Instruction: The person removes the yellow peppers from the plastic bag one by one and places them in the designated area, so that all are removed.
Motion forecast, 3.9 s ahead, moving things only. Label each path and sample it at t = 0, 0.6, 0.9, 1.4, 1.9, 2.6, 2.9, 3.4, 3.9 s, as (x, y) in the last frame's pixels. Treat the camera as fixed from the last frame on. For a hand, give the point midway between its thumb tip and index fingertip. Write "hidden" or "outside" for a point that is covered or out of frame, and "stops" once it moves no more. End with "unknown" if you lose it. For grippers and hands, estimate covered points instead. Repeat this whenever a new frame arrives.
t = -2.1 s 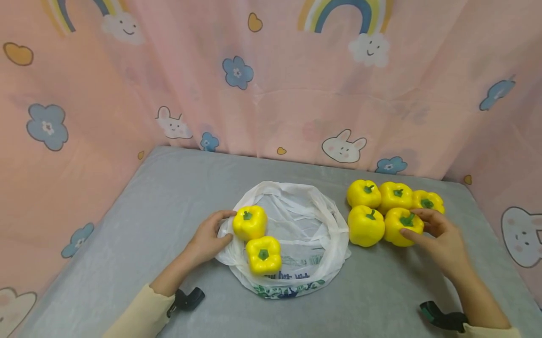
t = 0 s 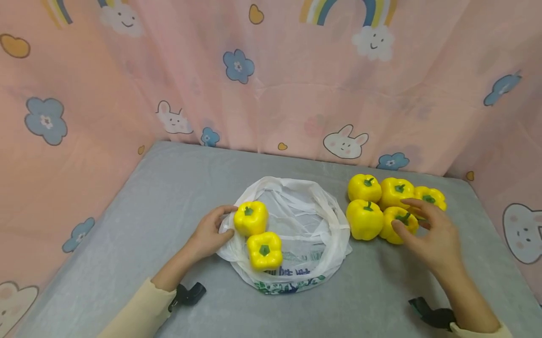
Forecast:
yellow bell pepper: (264, 252) (264, 252) (264, 252) (264, 252) (264, 252) (264, 254) (270, 250) (297, 232) (334, 218)
right hand: (403, 210) (352, 214) (321, 225) (286, 245) (276, 247) (270, 252) (278, 248) (305, 231) (344, 217)

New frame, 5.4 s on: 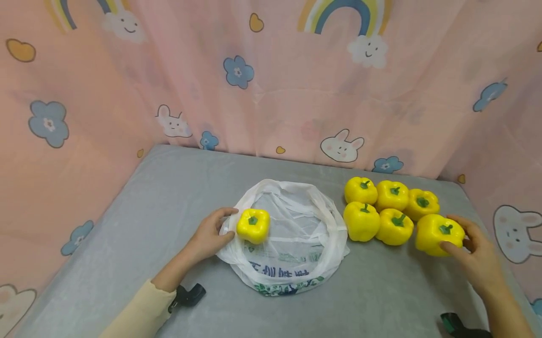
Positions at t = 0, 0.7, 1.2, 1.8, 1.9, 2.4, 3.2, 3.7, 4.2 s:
right hand: (447, 224) (439, 227) (442, 227) (426, 206) (413, 203) (338, 200) (269, 221) (260, 224) (265, 224)

